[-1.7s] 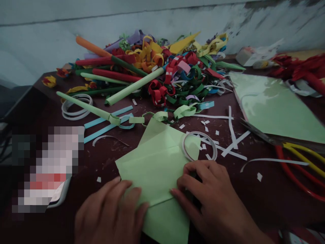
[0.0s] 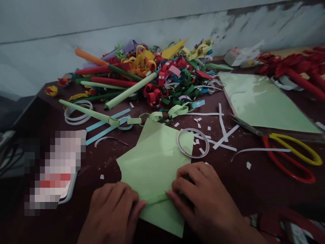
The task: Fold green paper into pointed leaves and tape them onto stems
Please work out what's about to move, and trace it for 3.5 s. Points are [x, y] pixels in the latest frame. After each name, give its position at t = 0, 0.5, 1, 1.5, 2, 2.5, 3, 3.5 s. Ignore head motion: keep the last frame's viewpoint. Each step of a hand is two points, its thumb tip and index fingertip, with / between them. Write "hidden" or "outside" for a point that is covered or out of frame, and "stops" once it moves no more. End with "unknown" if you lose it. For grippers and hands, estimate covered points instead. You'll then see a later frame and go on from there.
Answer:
narrow folded green paper strip: [154, 196] [157, 195] [151, 198] [149, 195] [161, 189] [152, 194] [151, 186] [147, 187]
left hand: [139, 202]/[136, 206] [136, 215]/[146, 197] unknown
right hand: [169, 188]/[175, 195] [176, 184]/[182, 188] [159, 203]/[159, 198] [158, 184]/[169, 189] [164, 182]/[174, 186] [158, 199]/[156, 194] [164, 175]/[170, 179] [160, 193]/[153, 187]

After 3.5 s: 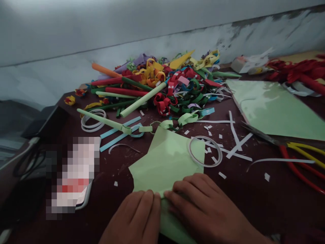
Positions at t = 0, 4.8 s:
narrow folded green paper strip: [162, 195] [174, 180]
right hand: [177, 202]/[168, 196] [178, 202]/[166, 167]

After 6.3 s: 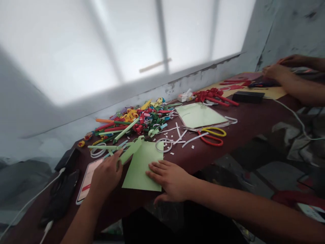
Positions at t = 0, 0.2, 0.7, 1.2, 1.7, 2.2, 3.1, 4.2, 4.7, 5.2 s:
small green paper sheet: [130, 152] [135, 150] [124, 152] [128, 174] [143, 170] stops
large green paper sheet: [144, 167] [144, 169] [140, 162] [152, 151] [152, 175] [174, 197] [174, 192] [148, 125] [135, 127] [129, 126]
red and yellow scissors: [207, 134] [207, 134] [207, 134] [207, 134] [207, 134] [207, 134] [207, 134] [204, 134] [194, 115] [166, 142]
left hand: [124, 160]/[123, 151] [129, 161]/[126, 154] [128, 159]/[125, 154] [140, 169]/[123, 151] [154, 171]/[148, 162] [164, 181]/[163, 173] [159, 172]/[158, 168] [148, 134]/[145, 129] [135, 130]/[135, 129] unknown
right hand: [152, 204]/[146, 172] [153, 200]/[147, 176] [156, 180]/[151, 184] [170, 136]/[162, 136] [168, 213]/[158, 180] [171, 184]/[168, 170] [173, 168]/[173, 165] [200, 130]/[201, 127] [193, 122]/[193, 116] [155, 150]/[152, 151]

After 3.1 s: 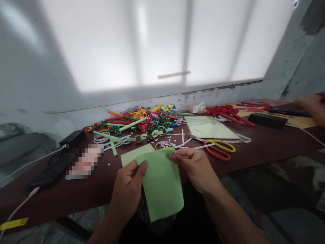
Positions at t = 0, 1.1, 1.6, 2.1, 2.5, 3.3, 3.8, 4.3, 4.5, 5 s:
large green paper sheet: [161, 184] [153, 121] [141, 121] [135, 118] [130, 116] [127, 113] [131, 111] [133, 113] [135, 114] [139, 117]
red and yellow scissors: [215, 147] [210, 144] [202, 122] [165, 142] [164, 143] [163, 143] [163, 142] [166, 142] [168, 142] [172, 140]
left hand: [151, 159]/[152, 159] [151, 128]/[149, 124] [139, 123]/[139, 123] unknown
right hand: [166, 157]/[167, 158] [206, 137]/[207, 134] [199, 127]/[201, 122] [154, 144]/[151, 145] [154, 145]/[155, 153] [154, 140]/[159, 153] [164, 130]/[163, 154] [167, 127]/[167, 152] [170, 127]/[168, 152] [173, 124]/[170, 151]

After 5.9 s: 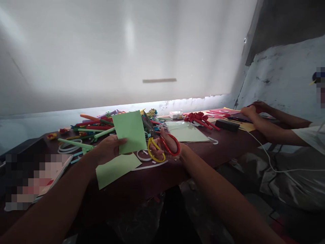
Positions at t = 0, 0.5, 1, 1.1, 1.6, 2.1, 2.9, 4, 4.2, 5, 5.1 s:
large green paper sheet: [130, 132] [133, 137] [138, 159] [138, 157] [133, 133] [140, 136] [142, 136] [139, 140] stops
red and yellow scissors: [158, 141] [177, 136] [182, 149] stops
left hand: [129, 136]/[133, 137] [130, 141]/[132, 142] [134, 155]/[135, 155] [133, 154]/[134, 153] [124, 129]/[127, 129] [130, 133]/[134, 135] [132, 135]/[132, 133] [137, 139]/[138, 137] stops
right hand: [160, 123]/[155, 151] [167, 134]/[168, 134] [160, 152]/[149, 150] [157, 151]/[152, 153] [148, 133]/[147, 131] [150, 133]/[150, 132] [153, 128]/[153, 126] [137, 132]/[134, 130] [138, 129]/[135, 129] [139, 125]/[136, 125] [139, 125]/[137, 125]

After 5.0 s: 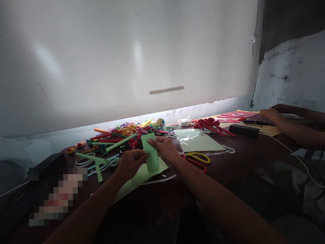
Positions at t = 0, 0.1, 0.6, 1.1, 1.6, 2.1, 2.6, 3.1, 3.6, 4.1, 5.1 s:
large green paper sheet: [151, 153] [149, 152] [150, 153] [148, 159] [144, 160] [157, 145] [156, 148] [151, 142] [151, 144] [151, 145] [147, 160]
left hand: [148, 153]/[149, 151] [147, 153]/[148, 150] [147, 152]/[148, 150] [143, 130]/[142, 130] [139, 139]/[140, 138] [152, 150]/[153, 149] [157, 158]/[157, 157] [146, 147]/[146, 144] [146, 149]/[146, 146] [147, 151]/[147, 147] [148, 162]/[146, 149]
right hand: [148, 138]/[145, 137] [148, 138]/[146, 137] [148, 138]/[146, 138] [144, 145]/[143, 146] [149, 160]/[150, 163] [155, 147]/[154, 146] unknown

